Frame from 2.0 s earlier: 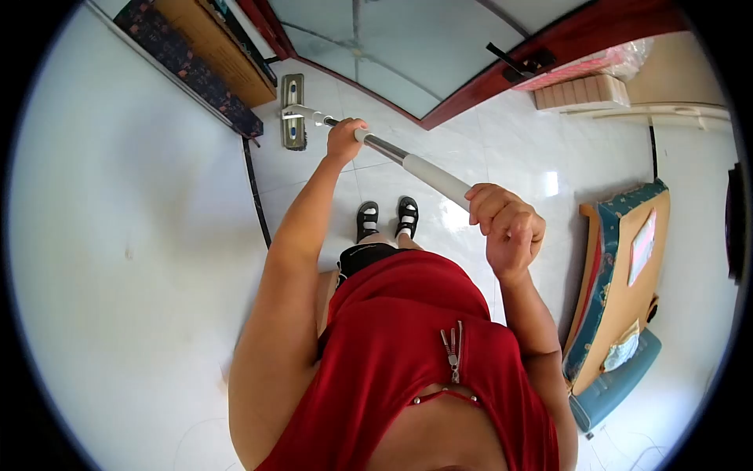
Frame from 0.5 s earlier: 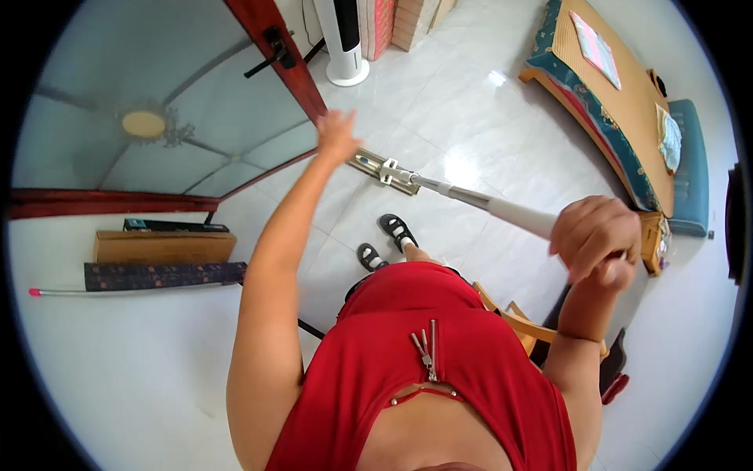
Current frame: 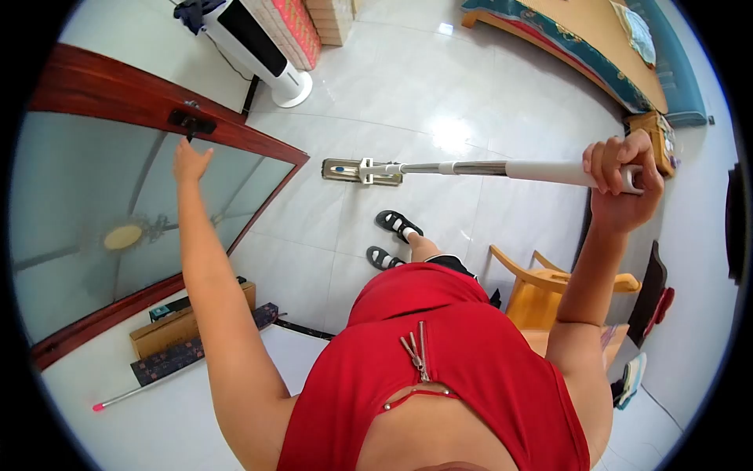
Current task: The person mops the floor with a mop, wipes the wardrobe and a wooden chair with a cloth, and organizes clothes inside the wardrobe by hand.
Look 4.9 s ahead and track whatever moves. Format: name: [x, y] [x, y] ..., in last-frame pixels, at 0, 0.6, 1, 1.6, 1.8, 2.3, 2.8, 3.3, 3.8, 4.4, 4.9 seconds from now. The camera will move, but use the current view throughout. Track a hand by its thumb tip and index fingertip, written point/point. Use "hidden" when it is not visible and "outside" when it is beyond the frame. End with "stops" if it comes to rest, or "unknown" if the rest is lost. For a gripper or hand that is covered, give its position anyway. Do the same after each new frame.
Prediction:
flat mop with silver and white handle: [461, 168] [476, 125] [461, 129] [455, 156] [451, 174] [411, 180] [387, 192] [377, 213] [384, 224] [418, 189] [510, 208]
red wooden door with frosted glass: [124, 237] [132, 252] [142, 274] [164, 361] [173, 379] [179, 389] stops
left hand: [209, 152]/[183, 136] [228, 195]/[202, 180] [259, 259]/[232, 254] [310, 381]/[292, 383] [320, 406]/[301, 412] [323, 424]/[312, 433] [323, 394]/[311, 400] [313, 411]/[300, 413] [301, 412]/[292, 417] [361, 245]/[344, 218] [503, 218]/[501, 209]
right hand: [652, 160]/[627, 161] [642, 71]/[625, 83] [641, 36]/[626, 57] [679, 44]/[661, 56] unknown

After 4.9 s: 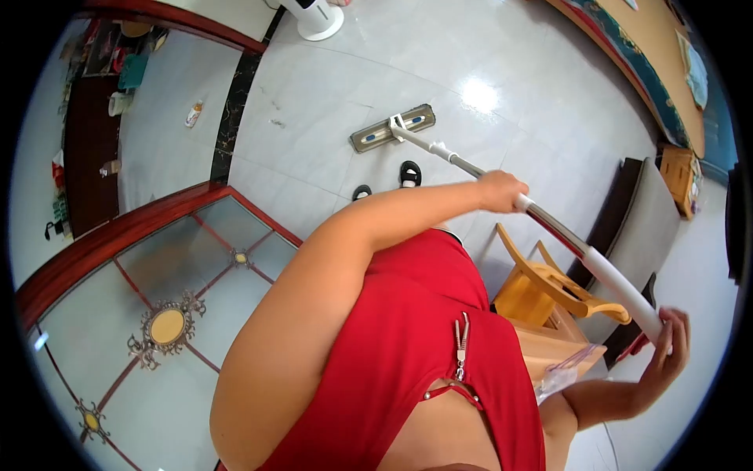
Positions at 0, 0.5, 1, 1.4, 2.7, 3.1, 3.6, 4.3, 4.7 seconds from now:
flat mop with silver and white handle: [529, 207] [535, 216] [361, 138] [249, 140] [239, 164] [203, 152] [208, 115] [186, 124] [197, 150]
left hand: [519, 212]/[519, 202] [524, 212]/[522, 205] [380, 142]/[377, 138] [268, 138]/[267, 136] [257, 163]/[258, 161] [233, 153]/[233, 151] [263, 107]/[262, 105] [213, 120]/[212, 118] [224, 146]/[225, 145]
right hand: [669, 324]/[662, 318] [679, 320]/[674, 322] [507, 161]/[523, 200] [273, 175]/[284, 172] [262, 205]/[269, 185] [203, 179]/[209, 173] [140, 160]/[138, 167] [175, 144]/[177, 140] [196, 193]/[200, 175]

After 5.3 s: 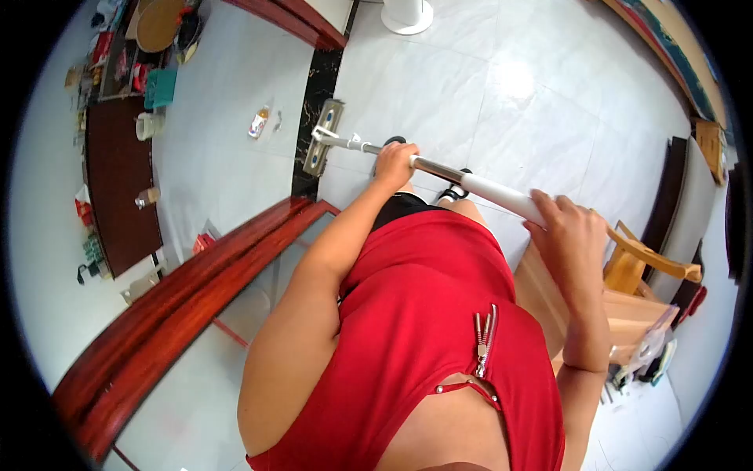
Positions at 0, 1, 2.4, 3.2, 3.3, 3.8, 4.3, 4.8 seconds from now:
flat mop with silver and white handle: [421, 164] [356, 101] [382, 123] [461, 187] [496, 215] [478, 208] [479, 197] [595, 319]
left hand: [413, 159]/[415, 158] [375, 107]/[372, 103] [389, 127]/[388, 122] [448, 180]/[448, 176] [478, 204]/[477, 202] [450, 200]/[452, 197] [460, 195]/[461, 190] [584, 310]/[589, 310]
right hand: [532, 225]/[538, 198] [449, 169]/[447, 126] [455, 234]/[461, 218] [576, 301]/[589, 273] [604, 324]/[619, 295] [580, 299]/[583, 279] [585, 284]/[600, 272] [629, 467]/[636, 462]

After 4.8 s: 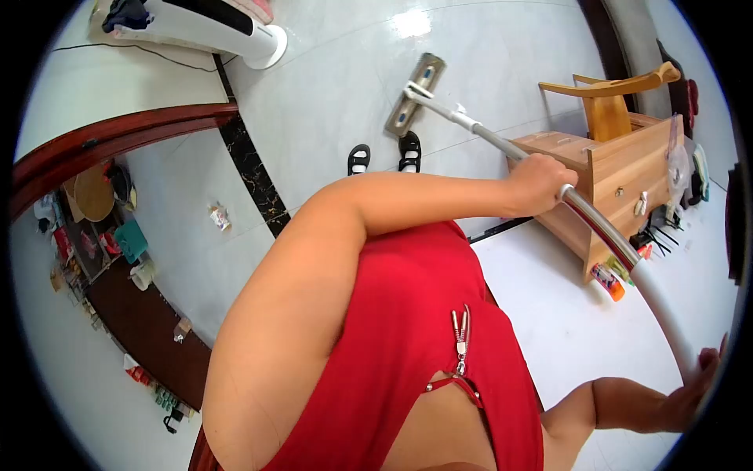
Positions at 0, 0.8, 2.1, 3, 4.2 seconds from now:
flat mop with silver and white handle: [572, 198] [575, 170] [574, 230] [628, 188] [417, 145]
left hand: [557, 195]/[562, 191] [556, 173]/[562, 168] [537, 219]/[539, 216] [604, 192]/[605, 188] [412, 140]/[403, 140]

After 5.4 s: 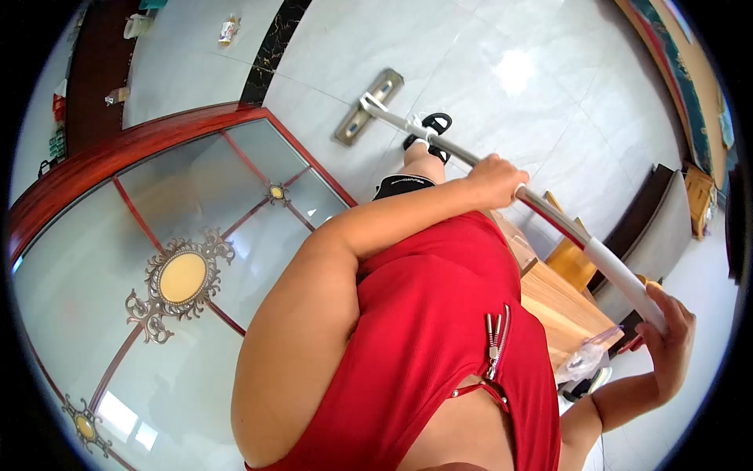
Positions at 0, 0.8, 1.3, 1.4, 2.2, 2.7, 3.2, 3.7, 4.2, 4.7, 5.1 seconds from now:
flat mop with silver and white handle: [527, 197] [435, 146] [451, 128] [474, 142] outside outside outside [252, 41] [231, 9] outside [196, 8]
left hand: [513, 192]/[514, 190] [424, 147]/[426, 143] [437, 125]/[444, 121] [458, 136]/[464, 134] [350, 7]/[346, 5] outside outside [292, 60]/[296, 55] [265, 23]/[269, 17] [236, 15]/[237, 8] [232, 24]/[236, 13]
right hand: [638, 332]/[650, 291] [529, 232]/[535, 210] [550, 236]/[560, 209] [572, 260]/[583, 233] [372, 5]/outside unknown

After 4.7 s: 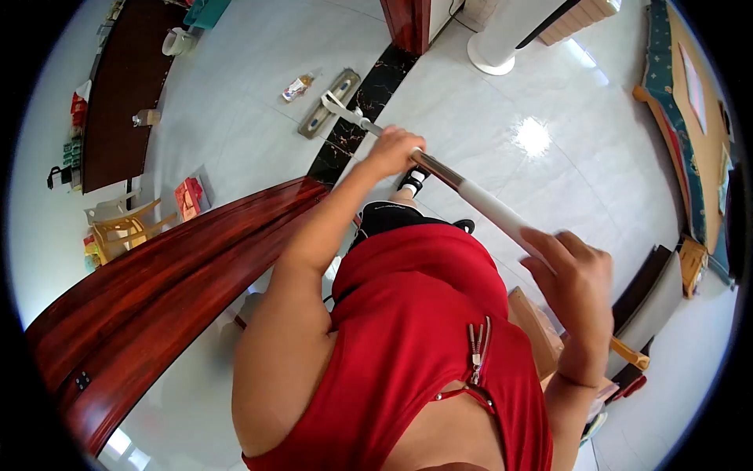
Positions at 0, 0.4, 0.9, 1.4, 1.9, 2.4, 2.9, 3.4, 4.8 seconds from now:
flat mop with silver and white handle: [424, 159] [408, 164] [348, 115] [414, 81] [363, 53] [280, 115] [285, 148] [268, 159] [274, 144]
small plastic bottle with white label: [296, 87] [296, 87] [266, 69] [232, 57] stops
left hand: [415, 160]/[420, 152] [404, 164]/[414, 156] [345, 117]/[345, 111] [429, 82]/[427, 79] [374, 56]/[373, 53] [298, 112]/[290, 116] [292, 147]/[291, 146] [283, 155]/[277, 156] [285, 139]/[282, 137]
right hand: [528, 260]/[530, 232] [505, 266]/[501, 239] [408, 169]/[403, 154] [528, 179]/[525, 143] [425, 74]/[424, 68] [306, 110]/[305, 106] [328, 146]/[324, 140] [291, 151]/[289, 148] [300, 154]/[293, 142]

